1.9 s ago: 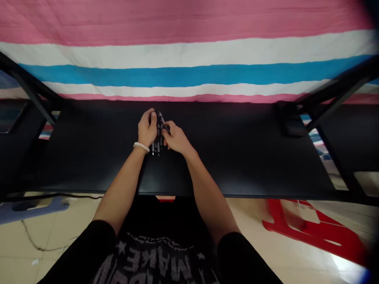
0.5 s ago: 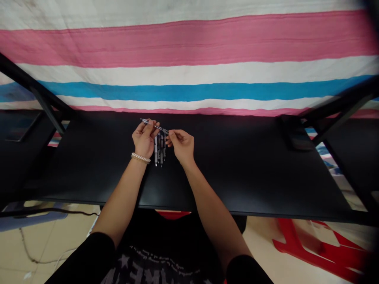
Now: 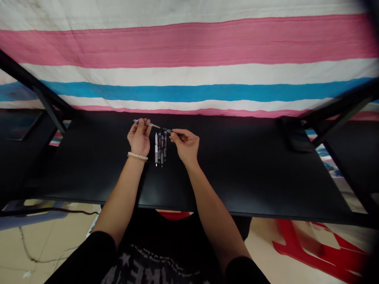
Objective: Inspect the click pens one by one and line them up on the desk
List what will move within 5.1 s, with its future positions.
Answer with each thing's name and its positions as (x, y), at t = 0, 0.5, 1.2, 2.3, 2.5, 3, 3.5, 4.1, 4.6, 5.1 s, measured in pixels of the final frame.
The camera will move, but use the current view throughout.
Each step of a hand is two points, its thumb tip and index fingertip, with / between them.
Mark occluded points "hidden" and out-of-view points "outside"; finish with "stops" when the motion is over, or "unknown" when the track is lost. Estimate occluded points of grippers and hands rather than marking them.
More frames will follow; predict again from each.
dark grey click pen: (154, 126) (162, 130) (159, 130) (121, 121) (124, 126) (128, 129) (129, 138) stops
dark grey click pen: (165, 147) (165, 147) (165, 147) (165, 147) (166, 143) (172, 143) (169, 134) (158, 132) stops
left hand: (143, 119)/(142, 122) (155, 121)/(153, 123) (154, 121)/(152, 123) (136, 116)/(137, 118) (141, 129)/(137, 123) (133, 139)/(134, 130) (149, 122)/(147, 121) (147, 119)/(146, 120) (146, 119)/(145, 122) (145, 120)/(143, 123)
right hand: (170, 132)/(171, 131) (166, 133)/(167, 130) (166, 132)/(166, 135) (164, 144)/(164, 139) (168, 146)/(164, 144) (170, 147)/(167, 147) (167, 142)/(166, 141) (167, 132)/(163, 140) (162, 136)/(162, 135) (162, 136)/(161, 134)

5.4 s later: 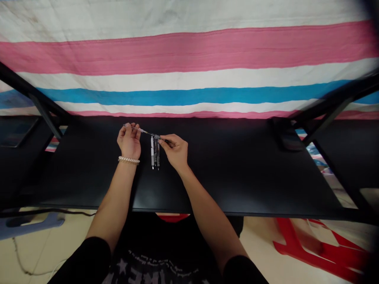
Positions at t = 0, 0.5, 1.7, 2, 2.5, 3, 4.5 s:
dark grey click pen: (150, 134) (152, 134) (148, 134) (137, 142) (133, 128) (121, 142) (121, 142)
dark grey click pen: (158, 155) (158, 155) (158, 155) (158, 155) (159, 153) (162, 147) (149, 135)
left hand: (131, 122)/(130, 126) (142, 123)/(140, 125) (140, 121)/(141, 124) (126, 122)/(129, 129) (140, 140)/(141, 132) (143, 134)/(144, 131) (140, 122)/(140, 122)
right hand: (159, 140)/(158, 138) (159, 139)/(160, 135) (155, 142)/(154, 146) (159, 138)/(159, 145) (157, 159)/(156, 156) (164, 155)/(160, 155) (154, 143)/(154, 138)

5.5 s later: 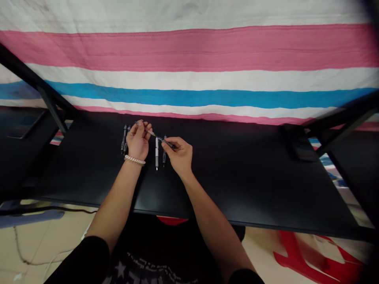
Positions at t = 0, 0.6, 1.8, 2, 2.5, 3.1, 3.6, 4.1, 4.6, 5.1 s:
dark grey click pen: (155, 136) (158, 136) (144, 142) (144, 142) (140, 129) (131, 141) stops
dark grey click pen: (164, 153) (164, 153) (164, 153) (164, 153) (165, 149) (163, 140) (157, 135) stops
left hand: (143, 121)/(144, 123) (149, 122)/(149, 123) (131, 118)/(141, 124) (130, 121)/(138, 126) (147, 139)/(146, 132) (160, 131)/(155, 126) (154, 123)/(150, 125) (150, 122)/(147, 124) (142, 120)/(141, 123) (150, 122)/(146, 124)
right hand: (162, 142)/(163, 140) (161, 141)/(166, 135) (161, 142)/(161, 144) (163, 141)/(163, 144) (163, 154)/(161, 153) (164, 149)/(163, 147) (163, 141)/(163, 141) (163, 141)/(163, 140) (166, 140)/(166, 141) (162, 141)/(164, 136)

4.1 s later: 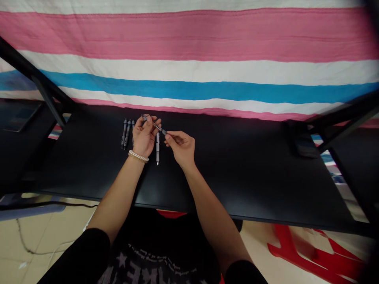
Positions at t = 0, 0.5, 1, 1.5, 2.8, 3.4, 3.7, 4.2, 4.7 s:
dark grey click pen: (157, 127) (157, 128) (158, 129) (156, 129) (142, 134) (139, 122) (133, 127) stops
white click pen with grey grip: (158, 148) (158, 148) (158, 148) (158, 148) (158, 147) (165, 139) (164, 134) (157, 127) (158, 126)
left hand: (152, 116)/(148, 118) (143, 113)/(142, 116) (151, 116)/(147, 117) (151, 115)/(148, 118) (138, 113)/(136, 122) (145, 136)/(147, 127) (152, 128)/(151, 121) (152, 116)/(147, 117) (150, 116)/(146, 118)
right hand: (164, 135)/(165, 134) (168, 135)/(167, 135) (164, 135)/(166, 130) (165, 134)/(165, 139) (154, 153)/(154, 153) (164, 148)/(162, 148) (163, 143)/(163, 140) (166, 135)/(161, 136) (166, 135)/(165, 129)

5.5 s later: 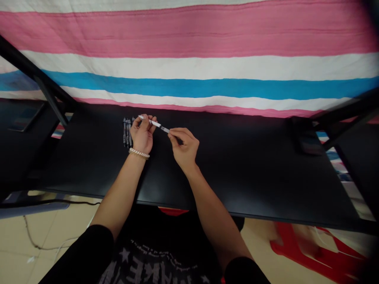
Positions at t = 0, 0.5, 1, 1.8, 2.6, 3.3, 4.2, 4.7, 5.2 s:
white click pen with grey grip: (158, 125) (161, 126) (159, 126) (157, 127) (152, 135) (151, 120) (161, 127) (179, 142) (160, 134)
left hand: (147, 113)/(144, 117) (153, 115)/(150, 119) (152, 115)/(149, 118) (152, 115)/(149, 117) (142, 111)/(150, 120) (155, 135)/(156, 120) (167, 135)/(162, 128) (185, 146)/(181, 140) unknown
right hand: (170, 132)/(167, 133) (171, 133)/(168, 134) (169, 131)/(173, 126) (167, 134)/(166, 138) (160, 140)/(160, 141) (164, 140)/(163, 138) (171, 134)/(169, 135) (185, 135)/(176, 142) (170, 146)/(170, 132)

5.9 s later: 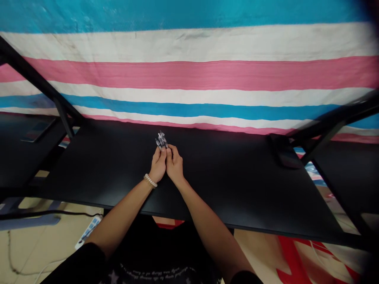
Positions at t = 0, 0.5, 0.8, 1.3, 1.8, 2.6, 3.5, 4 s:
white click pen with grey grip: (163, 140) (164, 145) (166, 153) (166, 159) stops
left hand: (165, 147)/(168, 146) (164, 147)/(167, 148) (165, 150)/(164, 155) (166, 155)/(160, 147) (161, 159)/(159, 154) (168, 177)/(168, 161) (170, 177)/(170, 161) (170, 178)/(171, 159)
right hand: (168, 149)/(165, 146) (166, 150)/(166, 149) (167, 152)/(167, 156) (170, 154)/(170, 157) (171, 153)/(171, 155) (170, 170)/(172, 163) (171, 164)/(170, 159) (172, 162)/(169, 157)

